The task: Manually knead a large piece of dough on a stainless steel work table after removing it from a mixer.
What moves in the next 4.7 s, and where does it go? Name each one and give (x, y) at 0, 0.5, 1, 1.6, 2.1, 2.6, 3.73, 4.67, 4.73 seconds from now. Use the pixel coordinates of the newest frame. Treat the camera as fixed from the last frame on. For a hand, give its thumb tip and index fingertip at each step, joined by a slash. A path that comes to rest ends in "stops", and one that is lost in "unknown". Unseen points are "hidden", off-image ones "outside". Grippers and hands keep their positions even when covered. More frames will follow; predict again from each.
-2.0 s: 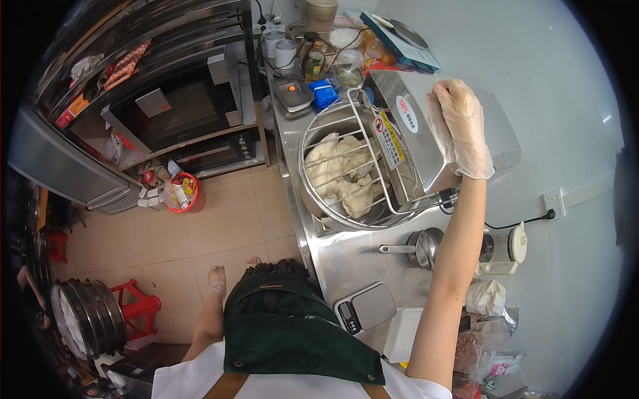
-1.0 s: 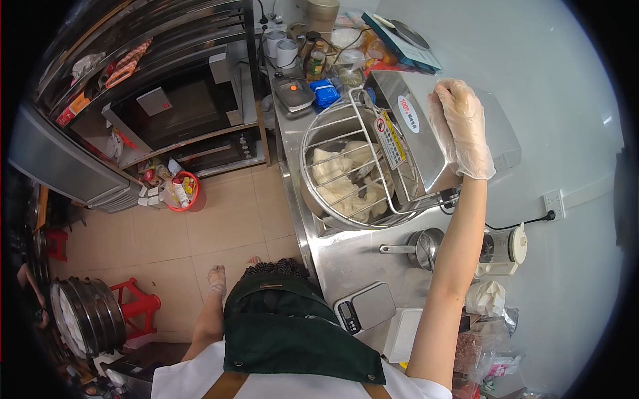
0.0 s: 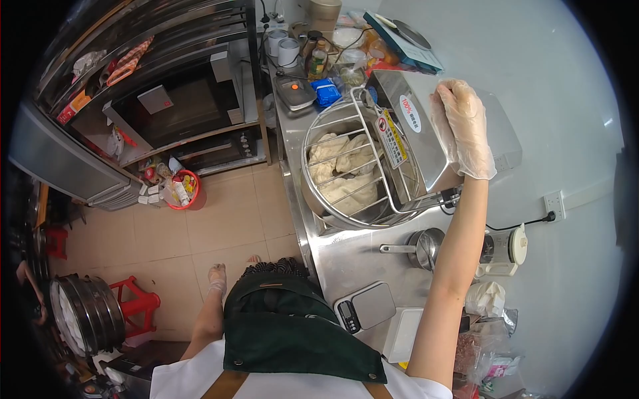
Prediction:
left hand: (223, 264)/(220, 264) (223, 264)/(221, 264) (223, 265)/(221, 265) (224, 264)/(222, 265) (224, 264)/(222, 265) (224, 264)/(222, 264) (225, 264)/(222, 265) (216, 242)/(214, 243) (217, 228)/(215, 229)
right hand: (442, 91)/(444, 92) (441, 92)/(445, 92) (443, 93)/(445, 91) (444, 91)/(445, 90) (442, 91)/(444, 91) (444, 92)/(446, 90) (443, 91)/(445, 90) (320, 188)/(324, 159) (310, 188)/(320, 159)

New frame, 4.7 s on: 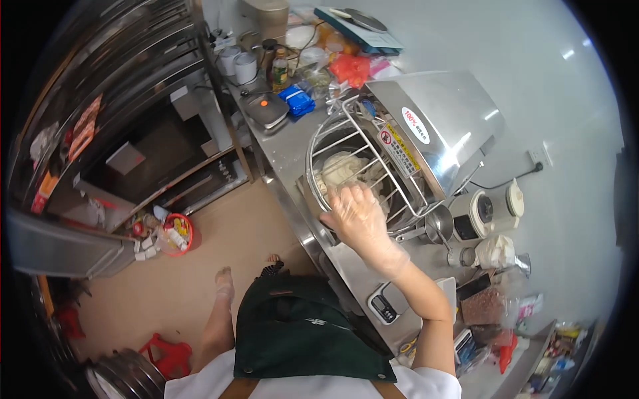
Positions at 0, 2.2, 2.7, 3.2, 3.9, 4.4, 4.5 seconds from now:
large lump of dough: (346, 174) (348, 192) (349, 192) (337, 194) (353, 205) stops
wire mixer bowl guard: (359, 170) hidden (501, 59) (376, 142) (498, 77) hidden hidden
left hand: (228, 266)/(226, 267) (313, 178)/(324, 161) (355, 180)/(348, 150) (357, 224)/(348, 209) (349, 221)/(338, 215) (351, 216)/(346, 205) (351, 217)/(346, 208)

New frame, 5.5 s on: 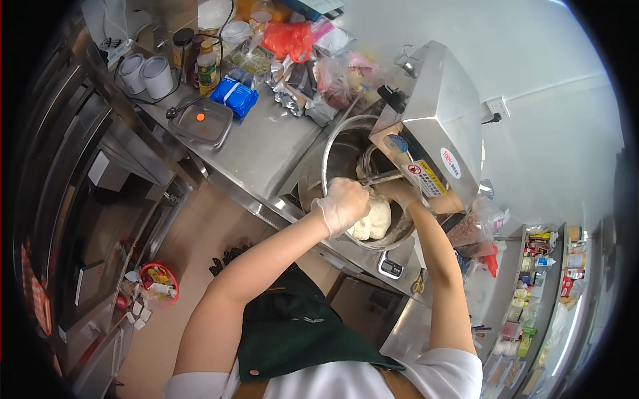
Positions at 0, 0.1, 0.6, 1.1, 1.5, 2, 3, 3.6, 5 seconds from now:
large lump of dough: (371, 216) (369, 220) (347, 217) (343, 219) (338, 215) (328, 207) (327, 191) (466, 301) outside
left hand: (366, 206)/(351, 205) (360, 192)/(351, 197) (369, 139)/(364, 145) (365, 144)/(358, 149) (362, 145)/(353, 149) (342, 234)/(341, 193) (349, 209)/(368, 195) (477, 358)/(496, 343) (382, 353)/(384, 341)
right hand: (379, 182)/(379, 175) (380, 200)/(380, 201) (373, 156)/(372, 156) (367, 151)/(369, 150) (369, 183)/(370, 177) (354, 191)/(355, 179) (385, 220)/(402, 204) (468, 398)/(488, 395) (435, 319)/(432, 301)

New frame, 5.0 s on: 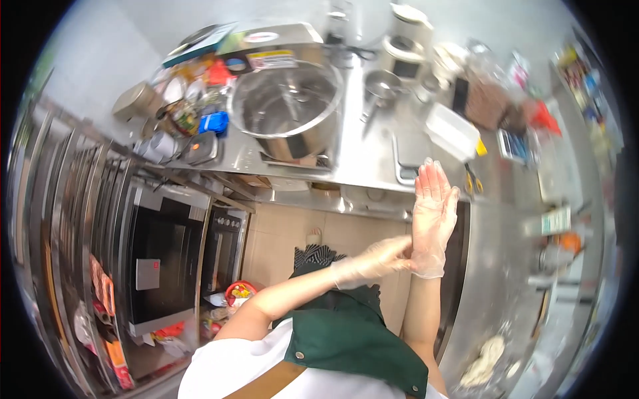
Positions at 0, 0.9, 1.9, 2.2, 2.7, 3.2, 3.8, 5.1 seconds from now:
left hand: (415, 268)/(416, 251) (212, 179)/(219, 186) (206, 180)/(212, 186) (212, 178)/(218, 185) (222, 173)/(227, 182) (232, 160)/(237, 172) (227, 175)/(234, 184) (221, 180)/(229, 186)
right hand: (459, 188)/(437, 166) (332, 84)/(339, 90) (338, 87)/(346, 90) (324, 84)/(333, 85) (328, 77)/(337, 77) (351, 95)/(360, 95) (319, 96)/(326, 92) (315, 100)/(321, 98)

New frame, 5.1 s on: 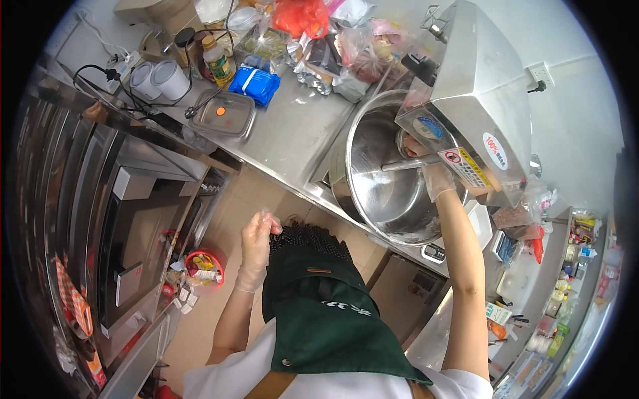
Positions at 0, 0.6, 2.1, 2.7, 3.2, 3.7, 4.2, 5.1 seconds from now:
large lump of dough: hidden hidden (409, 390) (411, 390) (410, 386) (400, 391) (401, 380) (390, 388)
left hand: (268, 213)/(276, 224) (274, 208)/(277, 222) (405, 363)/(397, 365) (420, 374)/(413, 376) (424, 377)/(426, 370) (397, 382)/(405, 380) (406, 370)/(415, 361) (370, 389)/(376, 387)
right hand: (407, 149)/(411, 146) (441, 222)/(442, 214) (395, 394)/(395, 394) (397, 392)/(406, 390) (403, 391)/(407, 392) (402, 384)/(403, 384) (409, 383)/(411, 381) (392, 383)/(399, 382)

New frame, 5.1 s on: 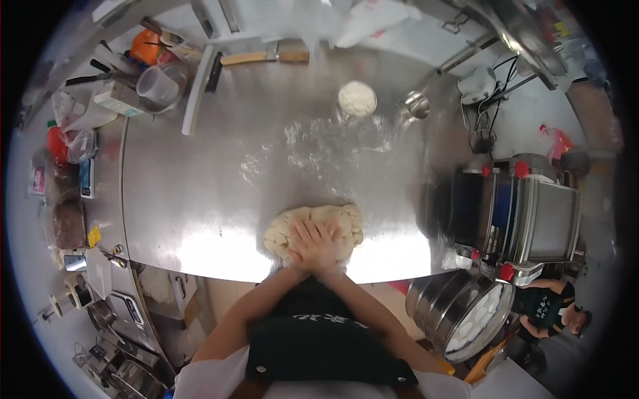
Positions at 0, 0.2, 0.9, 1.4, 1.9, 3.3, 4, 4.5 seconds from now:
large lump of dough: (313, 233) (313, 231) (314, 228) (319, 238) (362, 213) (354, 207) (358, 221) (361, 196)
left hand: (333, 252)/(332, 236) (332, 248)/(330, 235) (301, 198)/(299, 196) (305, 232)/(305, 215) (338, 238)/(347, 234) (343, 201)/(339, 183) (333, 218)/(333, 195) (333, 223)/(345, 211)
right hand: (291, 249)/(292, 225) (289, 246)/(290, 223) (333, 199)/(335, 204) (329, 234)/(334, 219) (372, 240)/(376, 228) (378, 188)/(377, 182) (381, 226)/(385, 202) (378, 224)/(372, 212)

